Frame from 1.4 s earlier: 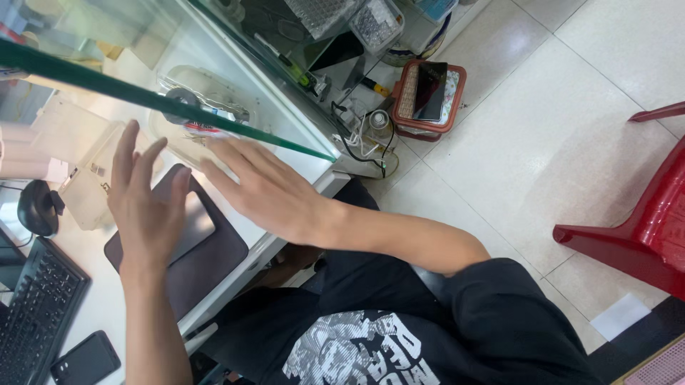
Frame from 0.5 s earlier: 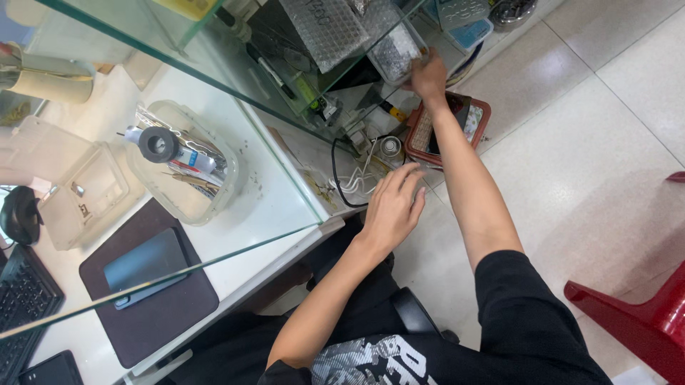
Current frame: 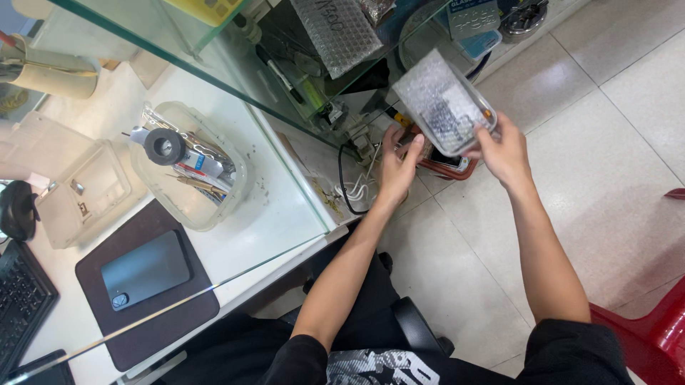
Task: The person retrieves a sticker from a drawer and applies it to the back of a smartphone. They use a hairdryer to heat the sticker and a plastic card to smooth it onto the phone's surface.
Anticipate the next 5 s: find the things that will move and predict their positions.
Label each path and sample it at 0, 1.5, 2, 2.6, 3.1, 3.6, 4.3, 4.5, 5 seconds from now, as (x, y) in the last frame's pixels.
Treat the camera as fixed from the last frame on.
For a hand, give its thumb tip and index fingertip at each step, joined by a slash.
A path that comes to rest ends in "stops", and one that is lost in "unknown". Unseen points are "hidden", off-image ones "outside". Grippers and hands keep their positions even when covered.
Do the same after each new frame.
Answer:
small clear plastic tub: (449, 107) (483, 130) (484, 111) (479, 102) (402, 61) hidden hidden hidden hidden
small bubble-wrapped part: (439, 101) (494, 113) (541, 97) (463, 97) (395, 59) hidden hidden hidden hidden
white desk drawer: (241, 299) (241, 299) (241, 299) (241, 299) (280, 273) (299, 295) (344, 342) stops
black Kemei shaver: hidden hidden hidden hidden hidden hidden (381, 310) (388, 290) (364, 258)
tan tape roll with orange core: hidden hidden hidden hidden hidden (221, 315) (301, 354) (288, 336) (258, 312)
thin dark tape roll: hidden hidden hidden hidden hidden outside outside outside (309, 343)
blue-handled scissors: hidden hidden hidden hidden hidden outside outside outside (351, 359)
left hand: (421, 129)/(398, 114) (481, 147)/(448, 118) (473, 136)/(444, 108) (458, 110)/(427, 94) (268, 303)/(279, 286) (281, 364)/(282, 337) outside outside outside/(273, 383)
right hand: (465, 106)/(467, 93) (496, 138)/(521, 73) (516, 131)/(514, 100) (498, 87)/(495, 68) (424, 29)/(428, 31) (486, 107)/(453, 89) outside/(338, 345) (375, 369)/(334, 329) (361, 368)/(339, 346)

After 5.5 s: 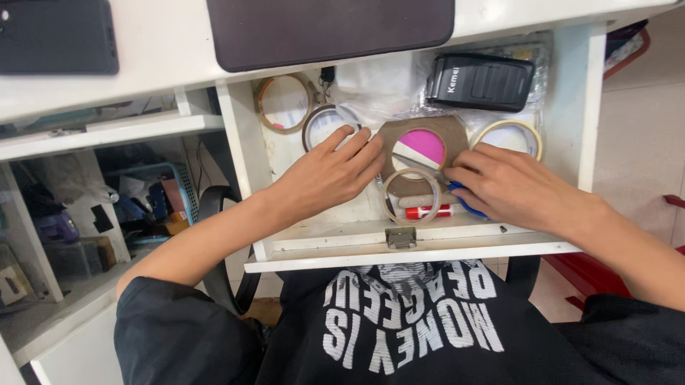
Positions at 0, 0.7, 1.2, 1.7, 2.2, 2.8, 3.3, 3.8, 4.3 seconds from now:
thin dark tape roll: (331, 130) (308, 173) (295, 196) stops
blue-handled scissors: (452, 184) (464, 199) (496, 174) (506, 168) (500, 160) (507, 165) (530, 168) (532, 158) (518, 152)
bag of white wipes: (377, 86) (327, 133) (326, 184) stops
long bubble-wrapped part: hidden hidden hidden (357, 60) (372, 104) (424, 138) (430, 171) (438, 106) (446, 77)
left hand: (353, 169)/(377, 147) (334, 193)/(342, 183) (389, 75)/(386, 45) (357, 103)/(388, 68) (401, 136)/(390, 84) (419, 209)/(431, 152) (412, 226)/(438, 210) (362, 183)/(376, 163) (318, 142)/(333, 99)
right hand: (456, 192)/(449, 167) (479, 216)/(474, 197) (506, 195)/(505, 175) (518, 193)/(517, 170) (514, 187)/(513, 168) (523, 199)/(524, 187) (542, 202)/(539, 191) (545, 197)/(543, 183) (529, 180)/(532, 167)

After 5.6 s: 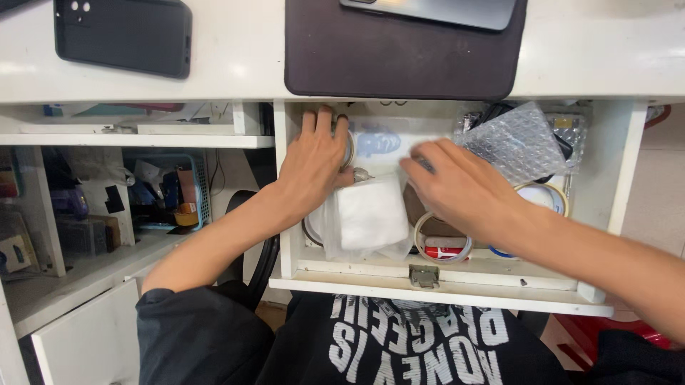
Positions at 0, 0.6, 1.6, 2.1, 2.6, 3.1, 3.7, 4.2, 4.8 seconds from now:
tan tape roll with orange core: (334, 148) (327, 186) (315, 196) stops
blue-handled scissors: (501, 250) (501, 250) (501, 250) (501, 250) (480, 229) (499, 221) (469, 207) (467, 207) (456, 217)
white printed card: (380, 143) (346, 140) (368, 150) (398, 170) (372, 186) (392, 196) (393, 200) (389, 201) (397, 226)
left hand: (343, 175)/(338, 125) (341, 202)/(329, 159) (321, 148)/(330, 127) (370, 162)/(376, 146) (378, 167)/(378, 156) (388, 175)/(392, 169) (398, 178)/(397, 175) (398, 176)/(400, 177) (414, 208)/(417, 203)
right hand: (431, 192)/(415, 161) (357, 158)/(359, 98) (354, 161)/(352, 120) (419, 166)/(406, 154) (512, 243)/(509, 219) (511, 287)/(478, 206) (471, 237)/(450, 192) (469, 228)/(454, 193) (454, 234)/(449, 215)

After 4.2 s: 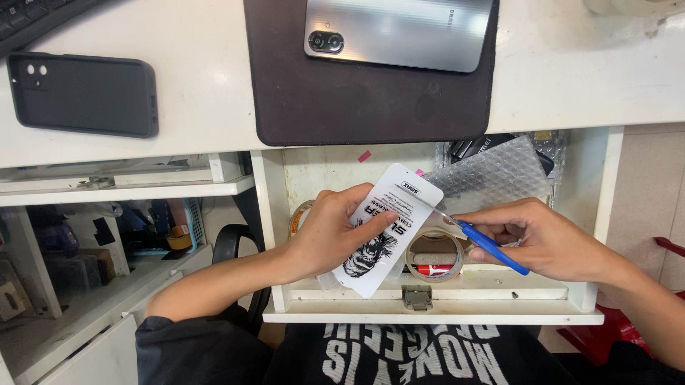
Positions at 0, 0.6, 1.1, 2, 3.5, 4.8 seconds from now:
silver-blue smartphone: (398, 31) (398, 31) (398, 31) (398, 31) outside outside
blue-handled scissors: (462, 226) (455, 235) (489, 225) (546, 189) hidden hidden
white printed card: (385, 231) (397, 257) (327, 190) (326, 181) hidden hidden
small white card strip: hidden (430, 209) hidden hidden outside outside
left hand: (392, 218)/(394, 215) (410, 248)/(413, 238) (334, 180)/(321, 156) (385, 332)/(394, 313) (378, 31)/outside (361, 5)/outside
right hand: (466, 257)/(448, 218) (452, 263)/(446, 240) (487, 257)/(486, 217) (532, 218)/(559, 187) outside outside

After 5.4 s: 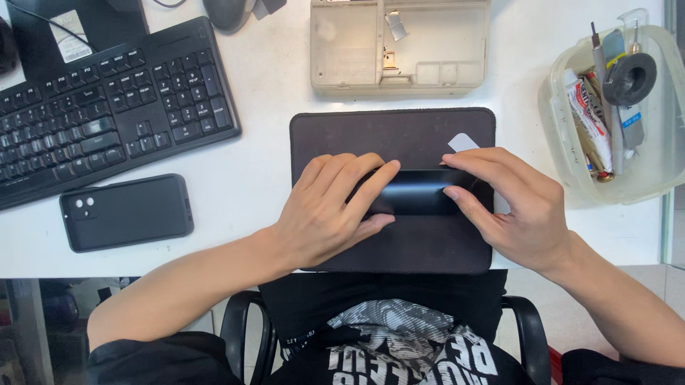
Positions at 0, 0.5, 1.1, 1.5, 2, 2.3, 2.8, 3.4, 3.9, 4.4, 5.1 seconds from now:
silver-blue smartphone: (412, 192) (398, 199) (381, 208) (375, 206) (383, 206) (385, 204) (384, 203) (383, 203) (385, 204) (387, 203) (403, 196)
small white card strip: (463, 143) (474, 156) (505, 148) stops
black round loupe: (630, 78) (630, 78) (621, 95) (675, 91) (655, 122) stops
gray precision screwdriver: hidden hidden (668, 102) (668, 102) outside outside (603, 101) stops
gray screwdriver with brown tip: (606, 88) (606, 88) (606, 88) (606, 88) (606, 88) (606, 88) (619, 95) stops
metal razor blade: hidden hidden hidden hidden hidden hidden hidden hidden hidden outside (583, 187)
flat metal tool with blue label: (630, 120) (630, 120) hidden hidden hidden hidden hidden hidden hidden (673, 82) (663, 99)
left hand: (384, 223)/(392, 165) (383, 232)/(378, 159) (392, 243)/(391, 183) (394, 238)/(395, 181) (407, 233)/(414, 173) (408, 235)/(415, 173) (408, 229)/(413, 168) (407, 229)/(411, 166) (410, 228)/(416, 168) stops
right hand: (449, 190)/(452, 156) (478, 180)/(476, 151) (617, 152)/outside outside (683, 133)/outside outside outside (656, 122)/(663, 90) (676, 122)/outside outside (587, 173)/(604, 160)

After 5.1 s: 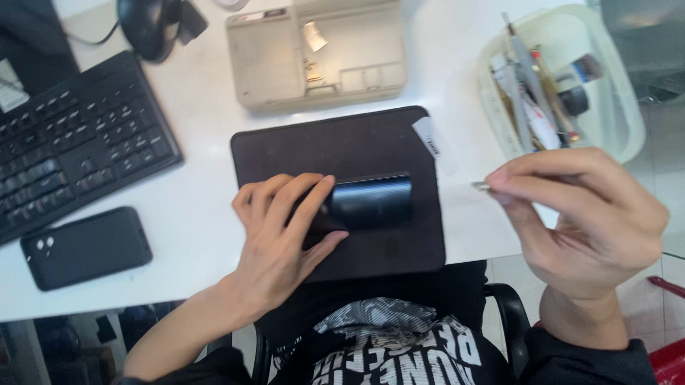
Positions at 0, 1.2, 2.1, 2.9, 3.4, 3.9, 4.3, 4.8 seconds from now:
silver-blue smartphone: (345, 203) (331, 205) (334, 207) (336, 214) stops
metal razor blade: (483, 186) (371, 186) (374, 186) (378, 194) (381, 197) (394, 207) (387, 206) (385, 203)
left hand: (341, 238)/(326, 181) (340, 236)/(326, 181) (342, 236)/(329, 183) (342, 237)/(335, 194) stops
right hand: (488, 169)/(495, 155) (381, 187)/(376, 183) (385, 185)/(379, 182) (386, 197)/(386, 187) (392, 200)/(387, 190) (402, 202)/(398, 198) (399, 204)/(392, 202) (395, 200)/(387, 200)

